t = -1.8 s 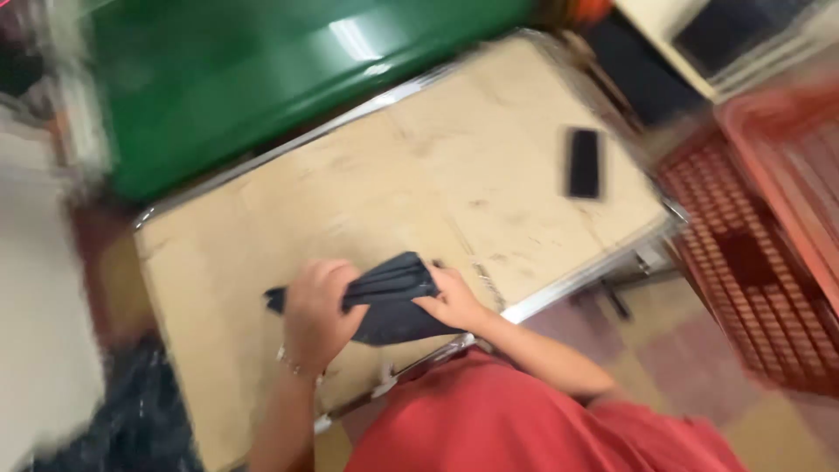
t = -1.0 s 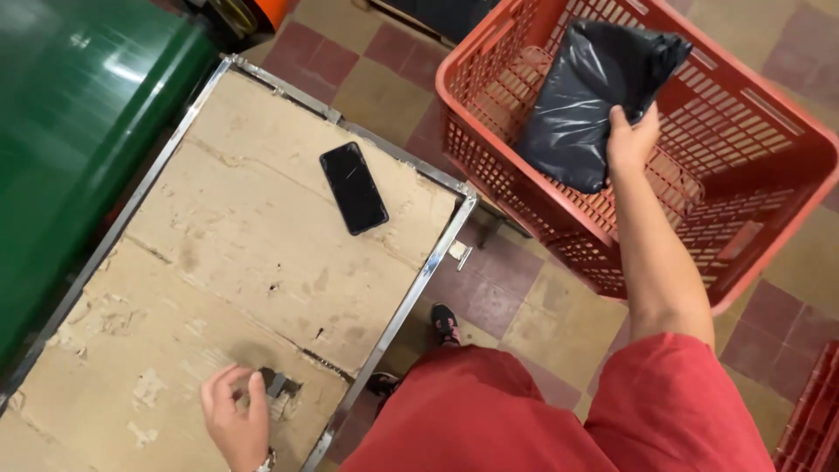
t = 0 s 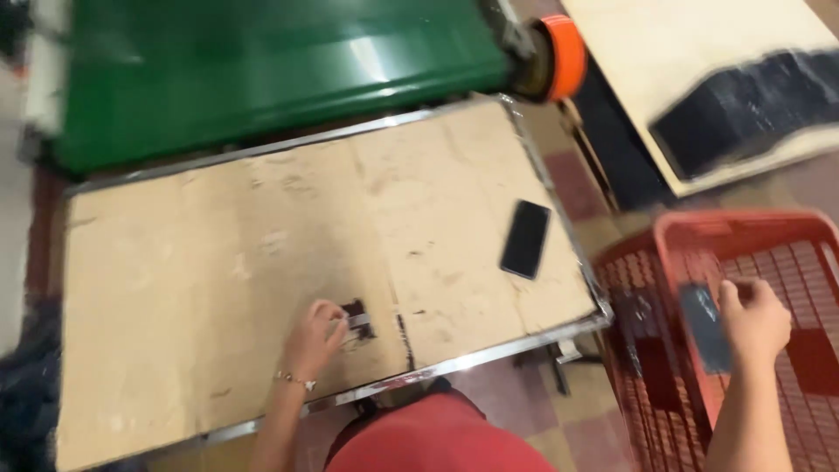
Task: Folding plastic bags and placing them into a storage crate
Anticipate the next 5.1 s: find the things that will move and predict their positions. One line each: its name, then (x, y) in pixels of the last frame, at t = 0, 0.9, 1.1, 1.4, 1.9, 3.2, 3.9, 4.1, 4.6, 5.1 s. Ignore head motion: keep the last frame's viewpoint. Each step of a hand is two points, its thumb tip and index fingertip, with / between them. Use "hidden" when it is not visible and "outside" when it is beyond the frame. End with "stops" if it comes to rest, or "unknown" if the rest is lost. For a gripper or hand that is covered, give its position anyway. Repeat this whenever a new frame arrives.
black plastic bag bundle: hidden outside outside (67, 60) outside outside outside outside outside (61, 218)
black plastic bag bundle: hidden outside outside (311, 32) (413, 144) stops
left hand: (342, 324)/(340, 319) (242, 197)/(244, 200) (214, 169)/(222, 175) (179, 167)/(202, 174) (184, 334)/(207, 348) (182, 385)/(183, 387) outside outside outside/(33, 237) (184, 340)/(182, 342)
right hand: (727, 286)/(731, 286) (374, 172)/(372, 175) (379, 132)/(371, 141) (386, 114)/(378, 133) (331, 261)/(304, 281) (295, 322)/(315, 288) (301, 354)/(265, 335) (341, 397)/(307, 395) (287, 166)/(284, 160) (282, 186)/(289, 180)

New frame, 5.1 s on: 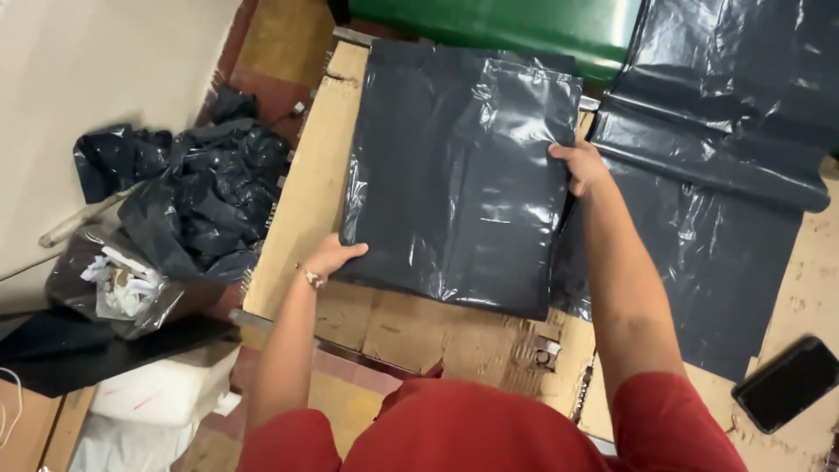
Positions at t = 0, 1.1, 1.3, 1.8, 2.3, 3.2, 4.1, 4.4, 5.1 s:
black plastic bag bundle: (459, 181) (460, 167) (466, 169) (448, 174) (457, 224) (435, 247) (410, 261) (388, 246) (388, 246)
black plastic bag bundle: (708, 164) (708, 164) (708, 164) (708, 164) (708, 164) (708, 164) (708, 164) (650, 219) (671, 194)
left hand: (371, 245)/(364, 239) (369, 183)/(400, 178) (418, 172)/(409, 163) (478, 218)/(475, 183) (371, 144)/(427, 156) (394, 310)/(385, 309) (367, 242)/(351, 233) (551, 286)/(565, 261) (576, 337)/(594, 291)
right hand: (543, 143)/(548, 136) (510, 212)/(511, 205) (556, 130)/(560, 113) (532, 93)/(563, 83) (540, 226)/(543, 210) (404, 322)/(407, 276) (574, 318)/(575, 313) (718, 290)/(783, 306) (754, 310)/(784, 288)

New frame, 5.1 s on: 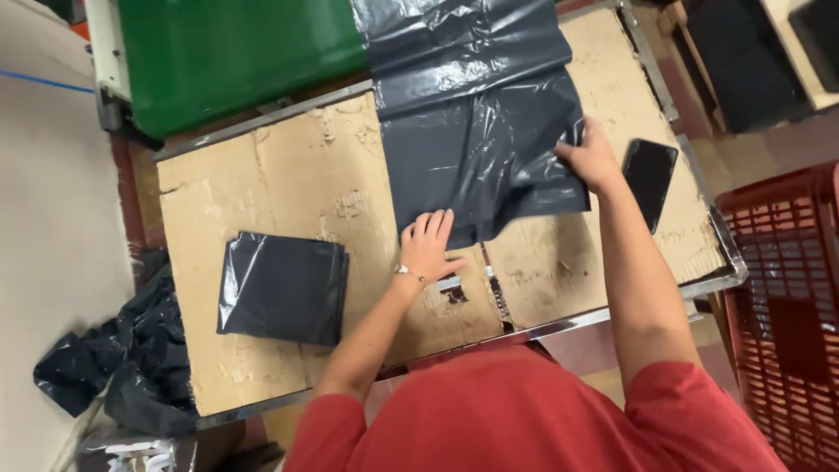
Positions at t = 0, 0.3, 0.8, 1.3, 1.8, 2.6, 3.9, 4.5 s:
black plastic bag bundle: (475, 105) (494, 104) (509, 265) (476, 164) (471, 182) (493, 220) (520, 233) (524, 228)
left hand: (465, 257)/(447, 213) (416, 264)/(421, 239) outside (345, 124)/(374, 128) (384, 154)/(366, 156) (415, 193)/(420, 185) (486, 186)/(473, 204) (496, 189)/(480, 181)
right hand: (558, 148)/(568, 117) (604, 156)/(639, 101) (758, 368)/(770, 346) (544, 61)/(550, 49) (515, 63)/(541, 53) (561, 168)/(570, 163) (558, 274)/(548, 273) (579, 280)/(594, 267)

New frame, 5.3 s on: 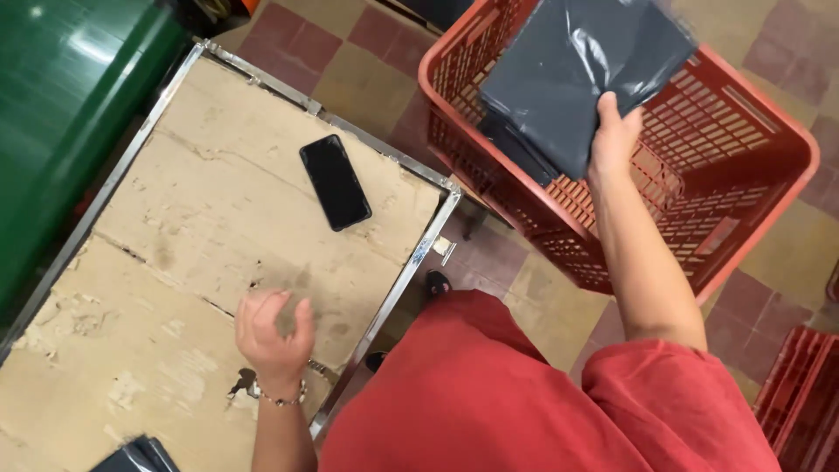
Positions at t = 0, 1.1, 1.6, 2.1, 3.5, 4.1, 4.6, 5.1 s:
black plastic bag bundle: (135, 459) (135, 459) outside (137, 456) (575, 68) (499, 105) (499, 105) hidden
black plastic bag bundle: (583, 76) hidden hidden hidden (527, 140) hidden hidden hidden
left hand: (305, 300)/(286, 297) (251, 381)/(243, 378) outside outside (405, 138)/(395, 114) (436, 165)/(440, 161) (255, 369)/(261, 362) outside

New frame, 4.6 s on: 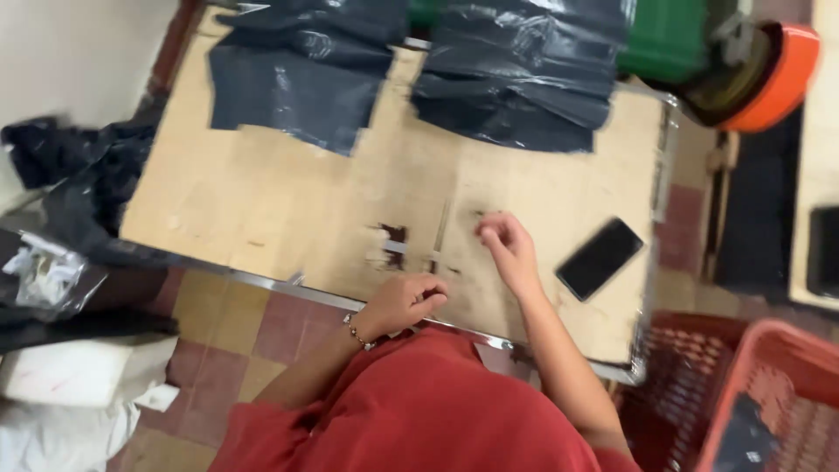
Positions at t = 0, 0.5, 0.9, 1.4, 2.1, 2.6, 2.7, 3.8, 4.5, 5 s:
black plastic bag bundle: (304, 66) (321, 43) (265, 44) (286, 120) (174, 226) (291, 123) (303, 127) (295, 109) (283, 169) (273, 194)
left hand: (446, 297)/(448, 297) (258, 259)/(264, 259) (315, 234)/(324, 231) (238, 159)/(253, 160) outside (191, 64)/(180, 49) (223, 81)/(198, 58) (254, 83)/(281, 85) (223, 201)/(216, 165) (244, 253)/(243, 249)
right hand: (480, 229)/(479, 225) (382, 73)/(402, 84) (312, 115)/(334, 114) (383, 194)/(389, 197) (392, 336)/(393, 321) (385, 72)/(394, 69) (378, 71)/(388, 67) (342, 48)/(353, 38) (346, 238)/(339, 208) (258, 268)/(247, 242)

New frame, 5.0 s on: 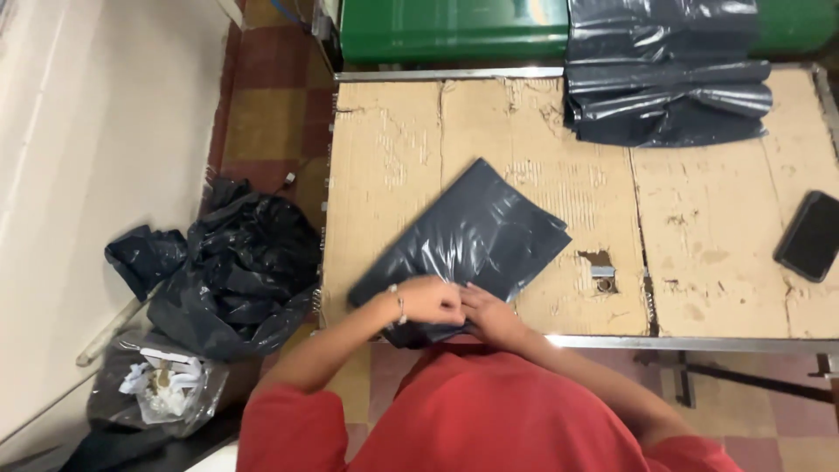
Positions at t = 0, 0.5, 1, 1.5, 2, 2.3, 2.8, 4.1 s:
black plastic bag bundle: (461, 252) (497, 245) (433, 234) (407, 232) stops
black plastic bag bundle: (666, 68) (666, 68) (666, 68) (666, 68) (674, 27) (706, 16) (671, 126) (709, 200)
left hand: (459, 316)/(450, 313) (441, 224)/(424, 234) (383, 205)/(370, 203) (513, 197)/(507, 190) (592, 206)/(584, 205) (645, 218)/(640, 218) (549, 181)/(593, 177) (548, 176)/(554, 158)
right hand: (464, 329)/(449, 305) (524, 272)/(506, 275) (555, 281)/(543, 273) (725, 150)/(740, 147) (736, 99)/(757, 74) (716, 112)/(709, 104) (769, 217)/(759, 206) outside

